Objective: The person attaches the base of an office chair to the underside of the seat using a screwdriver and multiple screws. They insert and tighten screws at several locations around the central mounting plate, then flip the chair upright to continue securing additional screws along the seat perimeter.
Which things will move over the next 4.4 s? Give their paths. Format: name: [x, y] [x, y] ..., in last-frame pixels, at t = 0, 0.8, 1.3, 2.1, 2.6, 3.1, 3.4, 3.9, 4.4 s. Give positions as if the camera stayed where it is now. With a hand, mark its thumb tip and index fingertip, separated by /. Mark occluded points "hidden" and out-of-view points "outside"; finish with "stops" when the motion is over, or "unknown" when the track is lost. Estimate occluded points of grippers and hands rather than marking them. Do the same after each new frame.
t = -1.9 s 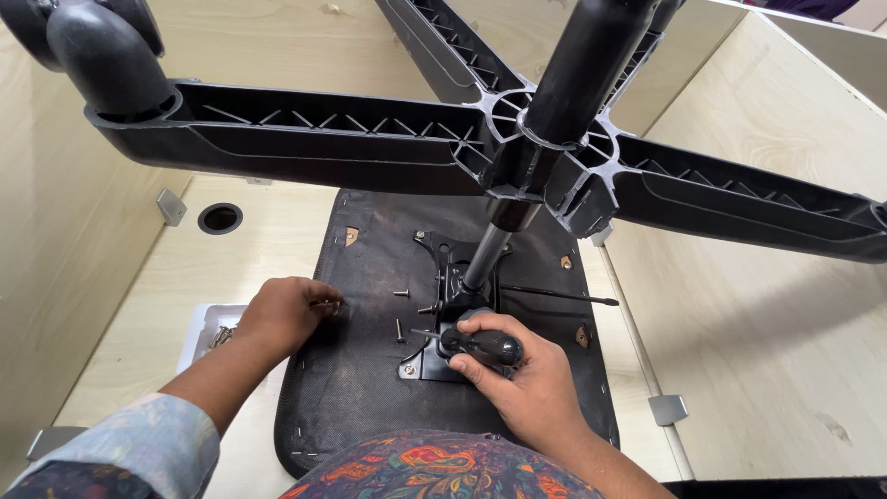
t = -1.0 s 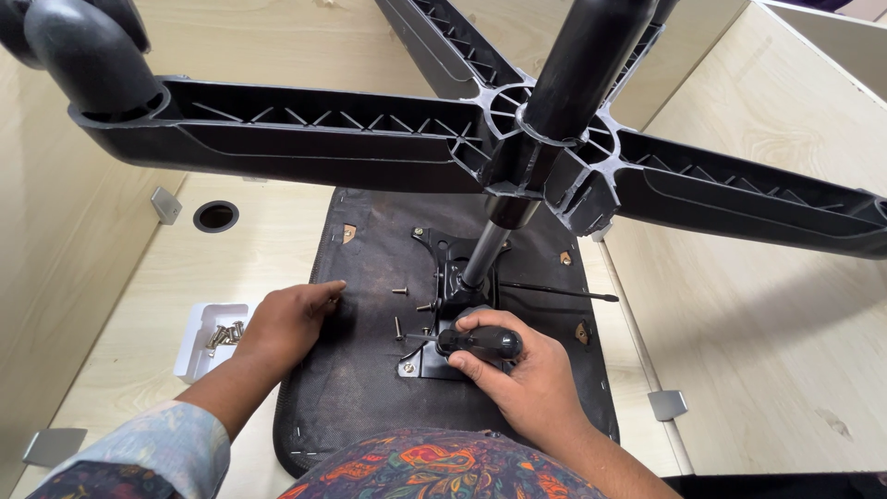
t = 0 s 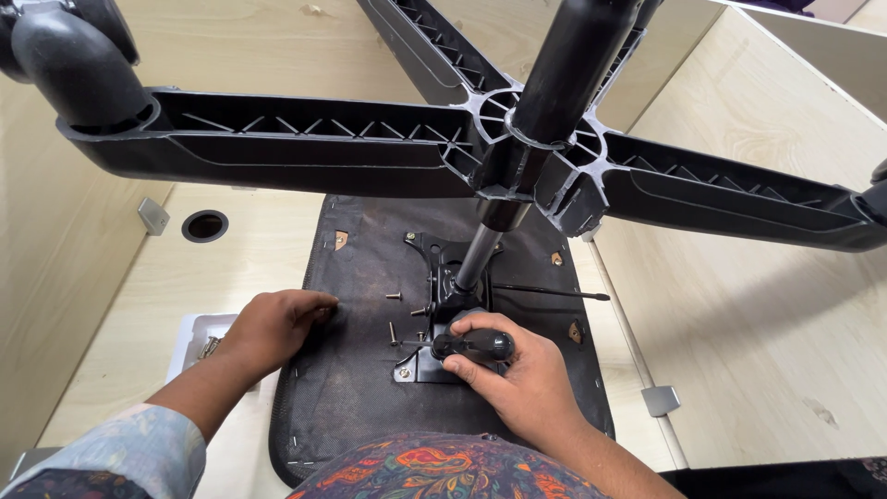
left hand: [320, 313]/[333, 302] [329, 311]/[341, 290] [341, 303]/[314, 306] [340, 311]/[318, 303] [332, 320]/[342, 303] [317, 315]/[327, 304] [332, 311]/[324, 304] [371, 308]/[377, 300] [373, 319]/[385, 305]

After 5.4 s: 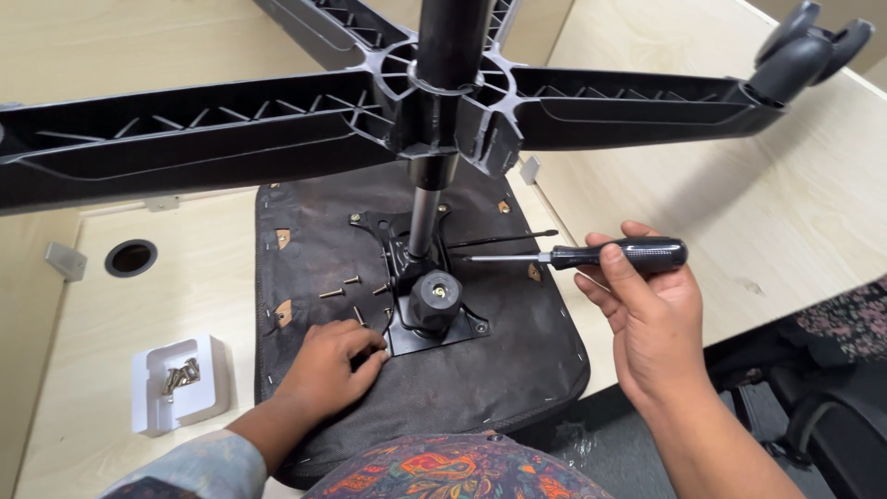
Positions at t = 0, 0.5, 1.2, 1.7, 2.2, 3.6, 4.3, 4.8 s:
black-handled screwdriver: [589, 256] [590, 265] [432, 313] [426, 316] [422, 316] [417, 315] [407, 308] [400, 313]
right hand: [613, 251]/[623, 229] [606, 264]/[627, 235] [428, 329]/[433, 285] [426, 331]/[428, 293] [423, 331]/[423, 295] [409, 321]/[412, 289] [417, 314]/[405, 271] [411, 312]/[400, 277]

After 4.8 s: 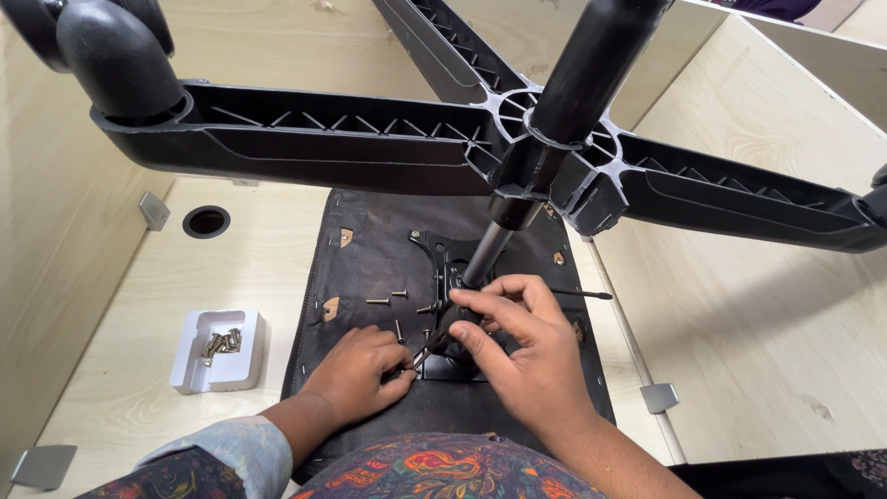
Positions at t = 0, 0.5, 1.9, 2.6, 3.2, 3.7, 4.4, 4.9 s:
right hand: [456, 331]/[454, 294] [460, 334]/[458, 295] [472, 323]/[461, 290] [469, 324]/[459, 292] [475, 326]/[456, 298] [468, 324]/[457, 293] [461, 336]/[456, 301] [465, 338]/[457, 303]

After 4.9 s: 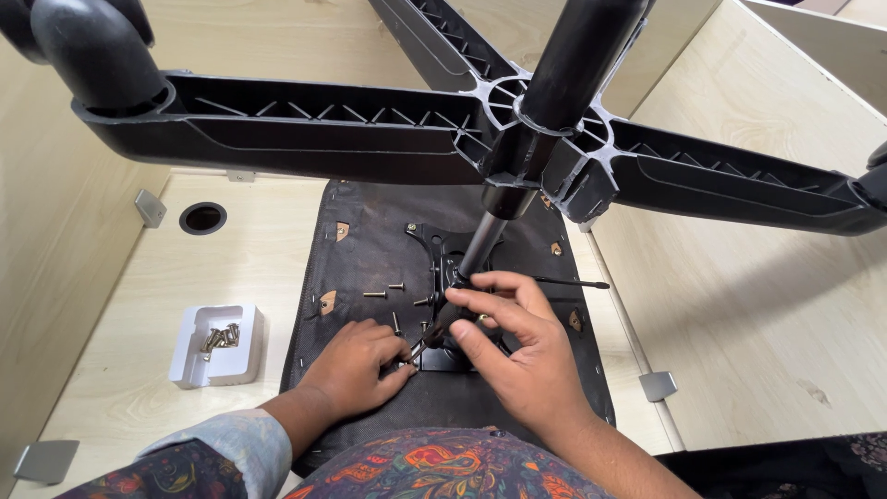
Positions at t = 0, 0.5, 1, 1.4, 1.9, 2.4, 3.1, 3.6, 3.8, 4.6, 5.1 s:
black-handled screwdriver: [439, 326] [435, 335] [435, 335] [439, 326] [442, 329] [460, 315] [510, 294] [629, 289] [624, 315] [632, 279] [620, 254]
silver screw: [410, 362] [407, 366] [404, 368] [403, 367] [404, 366] hidden hidden hidden hidden [380, 317] [380, 317]
left hand: [407, 373]/[400, 365] [408, 377]/[404, 368] [407, 378]/[406, 368] [406, 377]/[403, 370] [405, 377]/[402, 369] [405, 373]/[402, 367] [417, 367]/[408, 351] [395, 355]/[399, 338] [372, 332]/[377, 321] [369, 341]/[379, 328] [367, 341]/[375, 327]
right hand: [460, 333]/[452, 298] [452, 336]/[444, 299] [449, 335]/[444, 302] [455, 332]/[448, 292] [458, 334]/[447, 295] [476, 324]/[473, 287] [540, 305]/[553, 261] [674, 285]/[705, 261] [658, 304]/[679, 276] [663, 278]/[685, 261] [657, 218]/[667, 210]

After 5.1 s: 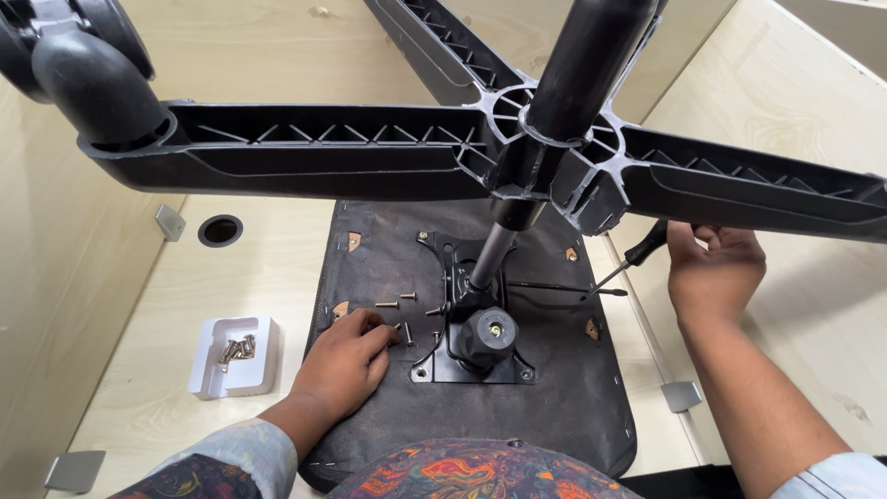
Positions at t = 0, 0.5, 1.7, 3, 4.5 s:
black-handled screwdriver: [638, 254] [653, 259] [612, 232] [610, 230] [620, 239]
right hand: [675, 215]/[685, 207] [703, 228]/[732, 212] [628, 199]/[652, 207] [634, 192]/[657, 189] [641, 220]/[652, 224]

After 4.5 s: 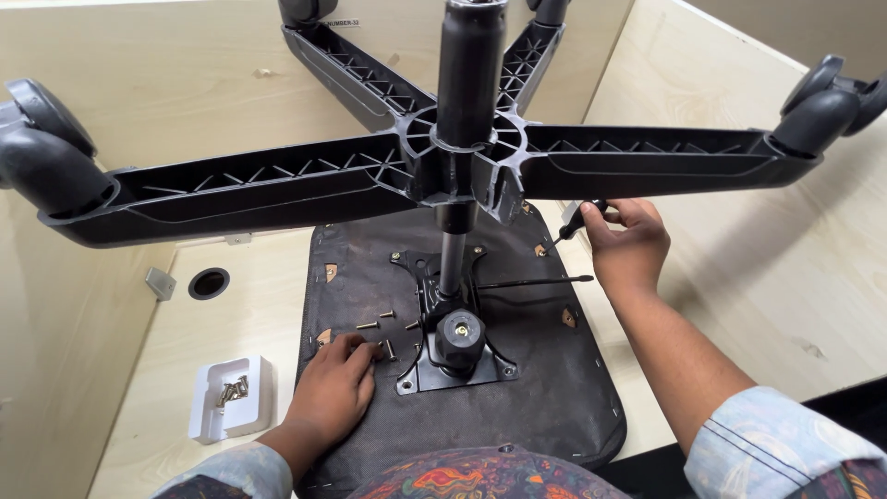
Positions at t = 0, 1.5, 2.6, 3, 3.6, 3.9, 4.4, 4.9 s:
black-handled screwdriver: [572, 227] [570, 218] [560, 216] stops
left hand: [370, 370]/[376, 352] [387, 402]/[380, 349] [388, 404]/[385, 347] [389, 407]/[387, 349] [405, 452]/[389, 341] stops
right hand: [587, 206]/[598, 208] [582, 190]/[597, 197] [575, 176]/[587, 172] [572, 180]/[585, 173] [585, 178]/[594, 174] [569, 180]/[584, 176] [570, 179]/[582, 174] [574, 179]/[586, 182]

